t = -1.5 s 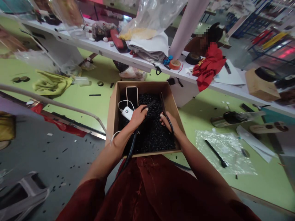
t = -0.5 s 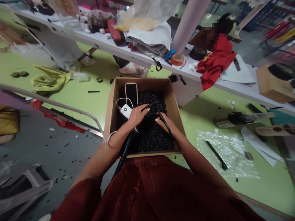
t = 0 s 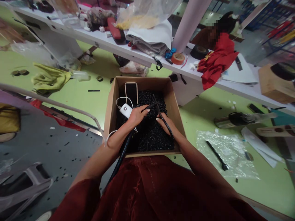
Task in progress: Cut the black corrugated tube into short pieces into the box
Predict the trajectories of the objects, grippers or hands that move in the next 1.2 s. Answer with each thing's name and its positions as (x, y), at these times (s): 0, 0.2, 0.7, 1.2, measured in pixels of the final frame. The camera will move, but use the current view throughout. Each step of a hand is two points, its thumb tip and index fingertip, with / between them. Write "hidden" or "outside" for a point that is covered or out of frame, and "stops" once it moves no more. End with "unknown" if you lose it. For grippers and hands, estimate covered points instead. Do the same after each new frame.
left hand: (149, 110)/(151, 107) (149, 110)/(151, 108) (147, 111)/(149, 110) (148, 115)/(150, 115)

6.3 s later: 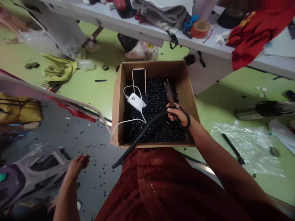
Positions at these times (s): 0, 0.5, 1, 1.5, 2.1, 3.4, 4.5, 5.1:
black corrugated tube: (141, 135) (149, 130) (141, 136) (135, 131) (135, 131) (136, 136) (143, 136) (140, 130)
black-handled scissors: (172, 104) (172, 105) (174, 103) (172, 105) (168, 108) (169, 109) (185, 102) (180, 103)
left hand: (94, 152)/(93, 159) (155, 132)/(158, 124) (164, 115)/(167, 115) (151, 97)/(154, 95) (156, 100)/(157, 96) (158, 105)/(159, 103) (167, 114)/(166, 117) (157, 99)/(156, 105)
right hand: (167, 110)/(167, 107) (167, 111)/(167, 107) (168, 110)/(169, 106) (167, 113)/(167, 106) (161, 116)/(163, 109) (167, 115)/(168, 115) (175, 106)/(178, 103) (174, 107)/(173, 104)

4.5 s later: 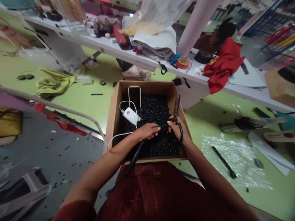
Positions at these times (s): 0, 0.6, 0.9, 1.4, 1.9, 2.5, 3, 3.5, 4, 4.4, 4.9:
black corrugated tube: (138, 151) (135, 145) (135, 144) (135, 147) (135, 147) (135, 150) (135, 150) (137, 145) (136, 146) stops
black-handled scissors: (177, 118) (172, 118) (168, 120) (164, 123) (165, 123) (163, 125) (166, 123) (171, 121) (163, 128) (170, 120) (167, 121)
left hand: (161, 128)/(160, 131) (152, 114)/(151, 120) (150, 112)/(149, 117) (154, 115)/(153, 121) (155, 117)/(154, 122) (153, 119)/(153, 123) (153, 119)/(153, 123) (154, 117)/(154, 111) (154, 117)/(156, 115) (155, 119)/(155, 115) (152, 116)/(154, 116)
right hand: (168, 121)/(170, 118) (167, 122)/(167, 119) (163, 127)/(164, 122) (161, 129)/(160, 123) (163, 129)/(163, 128) (164, 131)/(162, 131) (165, 129)/(164, 129) (167, 125)/(167, 127) (161, 130)/(160, 126) (166, 125)/(166, 123) (163, 127)/(164, 121)

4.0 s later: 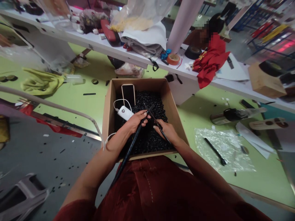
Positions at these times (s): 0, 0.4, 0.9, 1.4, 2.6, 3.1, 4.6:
black-handled scissors: (158, 124) (163, 116) (162, 117) (161, 121) (161, 121) (160, 120) (162, 115)
left hand: (148, 114)/(150, 112) (149, 115)/(149, 112) (147, 113)/(148, 113) (150, 112)/(150, 115) (150, 114)/(150, 116) (150, 116)/(151, 118) (150, 120)/(152, 123)
right hand: (155, 127)/(155, 122) (160, 121)/(160, 119) (157, 123)/(159, 117) (155, 126)/(157, 117) (154, 127)/(156, 117) (158, 126)/(157, 122) (159, 121)/(159, 120)

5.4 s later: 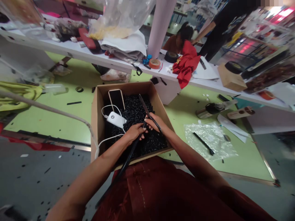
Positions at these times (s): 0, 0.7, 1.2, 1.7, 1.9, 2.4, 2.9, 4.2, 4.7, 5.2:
black corrugated tube: (131, 152) (127, 155) (126, 153) (122, 156) (122, 156) (121, 157) (121, 156) (125, 150) stops
black-handled scissors: (148, 115) (148, 115) (148, 123) (148, 122) (148, 122) (148, 124) (152, 119) (150, 118) (152, 118) (149, 122)
left hand: (147, 129)/(148, 127) (139, 120)/(138, 124) (135, 118)/(138, 117) (138, 121)/(142, 121) (139, 121)/(142, 121) (139, 122)/(140, 125) (141, 121)/(143, 123) (135, 117)/(135, 119) (134, 117)/(136, 117) (137, 117)/(137, 117)
right hand: (146, 120)/(146, 119) (146, 120)/(146, 116) (144, 130)/(146, 122) (145, 131)/(146, 123) (147, 128)/(146, 125) (150, 129)/(148, 128) (150, 125)/(149, 123) (148, 125)/(148, 120) (149, 123)/(149, 120) (146, 127)/(147, 122)

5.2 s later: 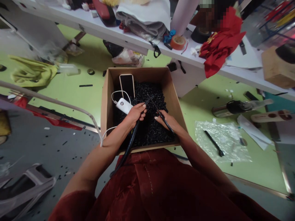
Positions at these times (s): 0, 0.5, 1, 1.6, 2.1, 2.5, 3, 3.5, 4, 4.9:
right hand: (156, 118)/(156, 113) (157, 118)/(157, 116) (159, 120)/(157, 118) (158, 119)/(157, 117) (157, 117)/(157, 113) (157, 117)/(158, 114) (160, 118)/(159, 117) (161, 115)/(160, 113) (157, 115)/(158, 111) (157, 116)/(158, 111)

